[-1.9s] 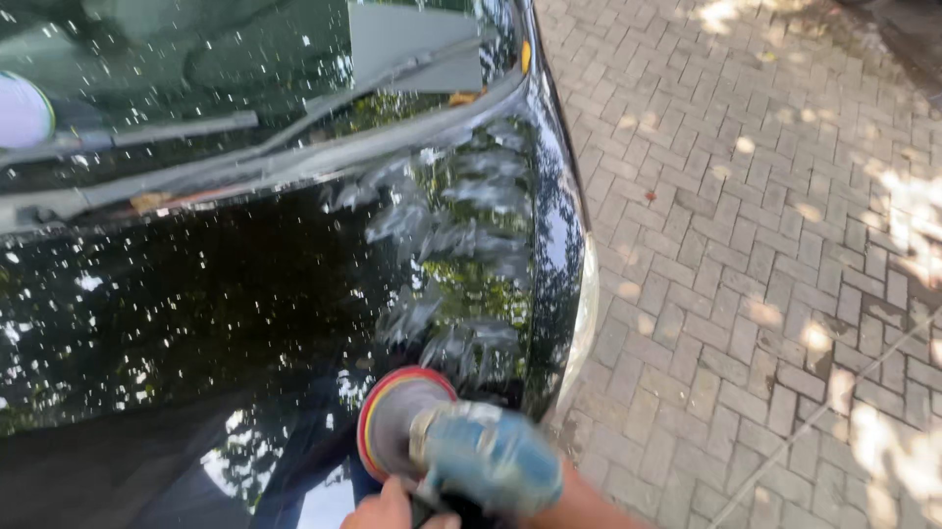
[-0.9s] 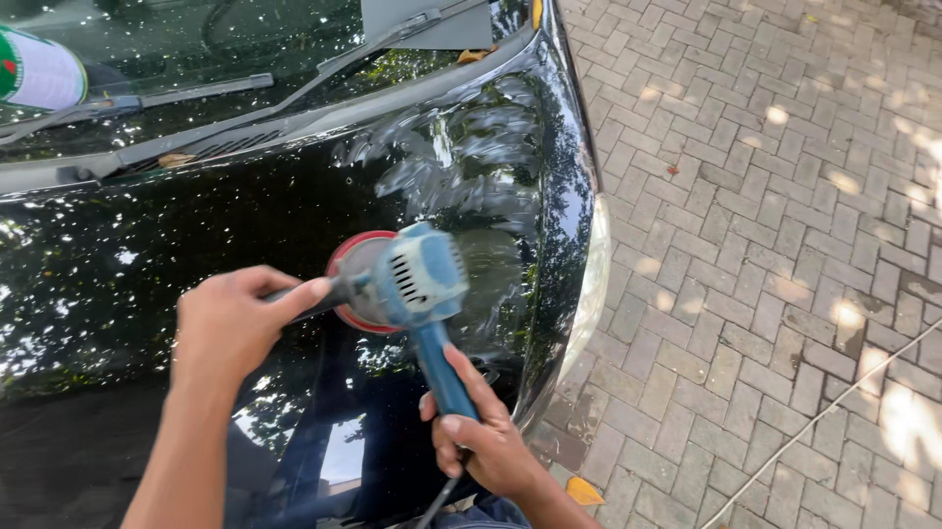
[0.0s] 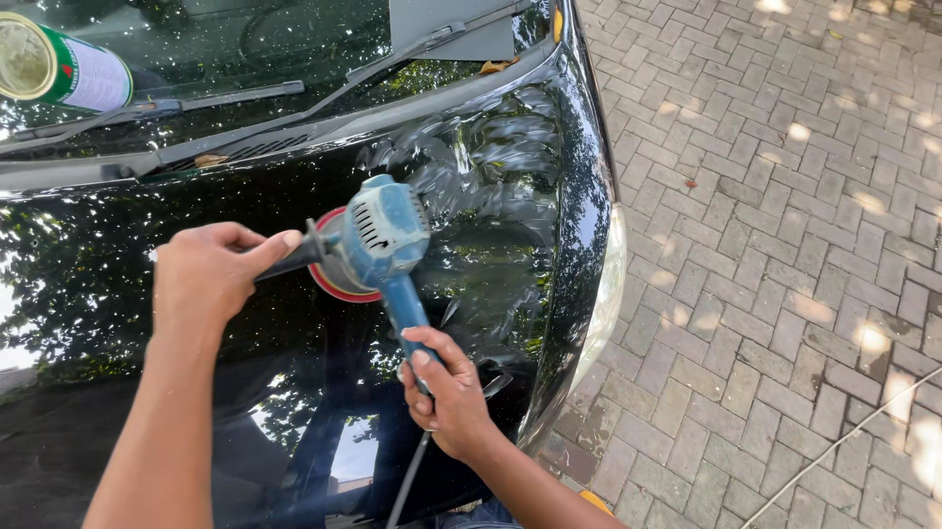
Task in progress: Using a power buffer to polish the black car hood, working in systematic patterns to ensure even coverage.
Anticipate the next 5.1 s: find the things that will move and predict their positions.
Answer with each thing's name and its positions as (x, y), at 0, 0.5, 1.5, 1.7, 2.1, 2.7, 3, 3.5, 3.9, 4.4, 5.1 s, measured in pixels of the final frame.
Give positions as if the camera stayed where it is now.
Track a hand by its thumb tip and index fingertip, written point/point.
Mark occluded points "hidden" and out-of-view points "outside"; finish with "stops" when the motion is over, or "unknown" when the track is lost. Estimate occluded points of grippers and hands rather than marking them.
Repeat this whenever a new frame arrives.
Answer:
blue power buffer with red pad: (377, 247) (537, 218) (498, 182) (515, 181) (319, 203) (448, 172) (411, 186) (382, 188) (457, 182) (337, 204) (461, 183)
left hand: (299, 239)/(280, 268) (475, 198)/(438, 224) (440, 159)/(403, 189) (453, 166)/(411, 190) (212, 251)/(214, 240) (339, 207)/(353, 199) (307, 225)/(320, 215) (271, 238)/(289, 231) (351, 204)/(366, 199) (266, 239)/(255, 199) (350, 206)/(367, 203)
right hand: (419, 365)/(410, 345) (546, 335)/(543, 311) (518, 292)/(512, 267) (537, 288)/(531, 266) (369, 307)/(356, 284) (477, 284)/(468, 264) (446, 301)/(436, 280) (422, 299)/(408, 280) (479, 293)/(472, 269) (383, 323)/(374, 298) (480, 299)/(474, 272)

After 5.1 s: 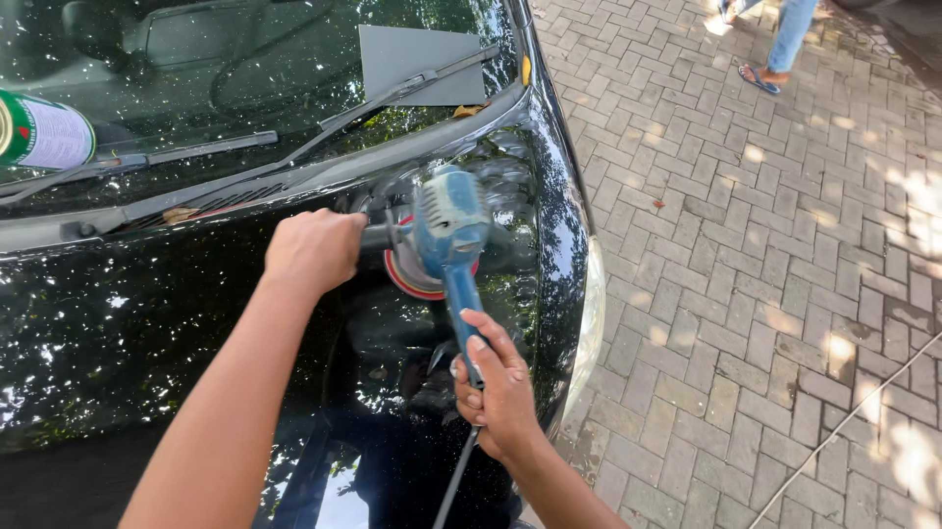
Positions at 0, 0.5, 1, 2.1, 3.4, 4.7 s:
blue power buffer with red pad: (443, 235) (247, 275) (448, 179) (464, 150) (419, 189) (336, 212)
left hand: (331, 262)/(348, 257) (136, 345)/(151, 335) (350, 220)/(359, 217) (367, 194)/(378, 188) (320, 241)/(330, 235) (239, 283)/(253, 278)
right hand: (468, 353)/(460, 325) (308, 398)/(295, 366) (498, 280)/(486, 255) (509, 250)/(497, 227) (472, 292)/(458, 269) (412, 309)/(392, 287)

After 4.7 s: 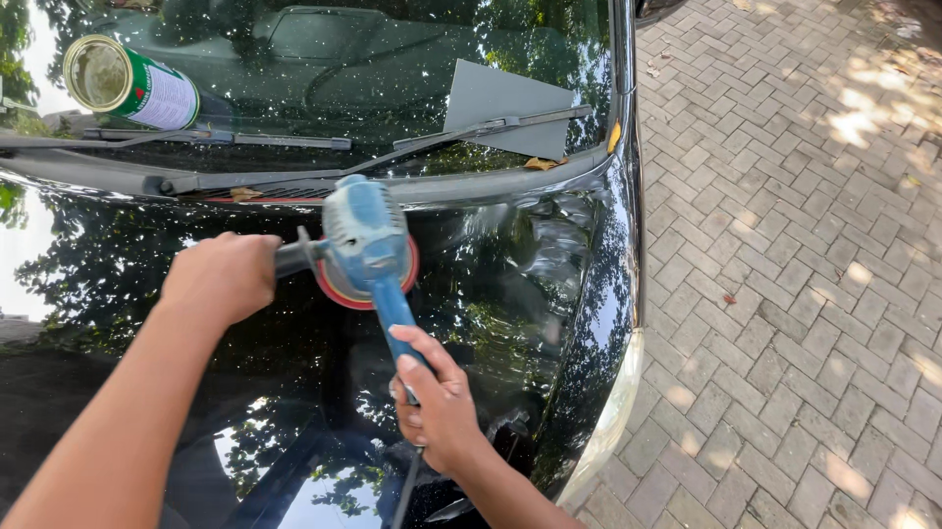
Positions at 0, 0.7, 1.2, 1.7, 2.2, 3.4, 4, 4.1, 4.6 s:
blue power buffer with red pad: (367, 244) (523, 227) (344, 265) (548, 258) (401, 277) (366, 326) (438, 280) (480, 273) (489, 296)
left hand: (252, 288)/(270, 284) (407, 239)/(420, 237) (233, 319)/(245, 315) (433, 264)/(445, 259) (282, 317)/(299, 311) (241, 353)/(262, 344) (319, 304)/(336, 297) (363, 286)/(379, 277) (369, 303)/(384, 298)
right hand: (407, 368)/(396, 336) (539, 349)/(535, 315) (396, 390)/(381, 358) (553, 389)/(552, 354) (433, 412)/(424, 376) (374, 478)/(373, 434) (454, 421)/(448, 380) (494, 408)/(488, 368) (490, 437)/(487, 397)

